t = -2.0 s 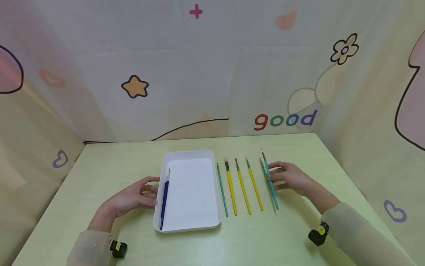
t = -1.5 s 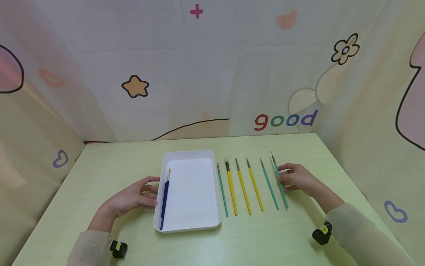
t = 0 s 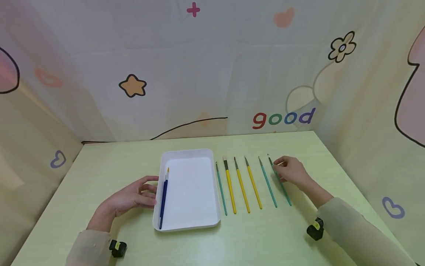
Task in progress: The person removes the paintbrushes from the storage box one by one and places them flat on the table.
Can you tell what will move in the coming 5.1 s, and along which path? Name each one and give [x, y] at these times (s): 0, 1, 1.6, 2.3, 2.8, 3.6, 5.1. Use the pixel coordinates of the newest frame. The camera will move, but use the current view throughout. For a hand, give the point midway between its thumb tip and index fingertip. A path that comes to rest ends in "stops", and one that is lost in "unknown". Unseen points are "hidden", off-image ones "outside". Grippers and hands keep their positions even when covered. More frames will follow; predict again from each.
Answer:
right hand: [271, 164] [229, 160] [212, 163] [196, 175] [184, 180] [175, 180] [175, 187]

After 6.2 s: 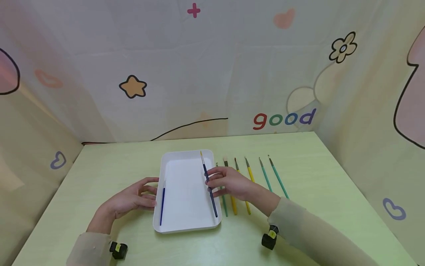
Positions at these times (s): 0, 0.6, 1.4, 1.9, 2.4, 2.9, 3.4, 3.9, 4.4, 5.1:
long dark navy paintbrush: [209, 185] [236, 181] [268, 175] [282, 174] [290, 177] stops
right hand: [209, 176] [235, 172] [264, 167] [278, 167] [285, 171] [286, 173] [285, 172] [272, 163] [238, 159] [198, 172]

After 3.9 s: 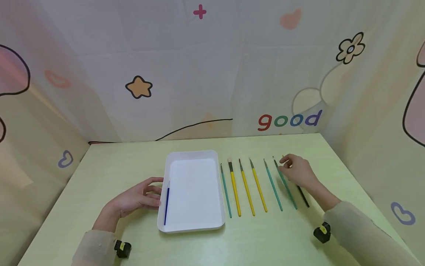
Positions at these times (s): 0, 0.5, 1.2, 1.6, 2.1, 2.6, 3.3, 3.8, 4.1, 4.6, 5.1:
right hand: [277, 164] [243, 160] [202, 172] [186, 180] [180, 179] [178, 177] [177, 181] [173, 192] [171, 203] [170, 197] [169, 195]

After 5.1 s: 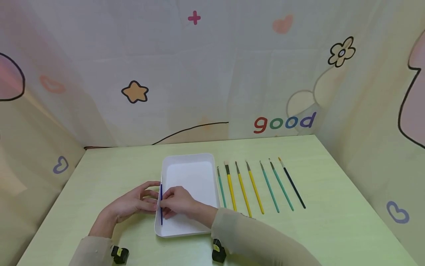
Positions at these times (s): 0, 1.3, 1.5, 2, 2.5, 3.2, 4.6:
short blue paintbrush: [161, 199] [197, 180] [207, 178] [226, 174] [247, 172] [274, 171] [298, 180]
right hand: [166, 199] [200, 180] [208, 176] [226, 173] [245, 169] [271, 168] [295, 176]

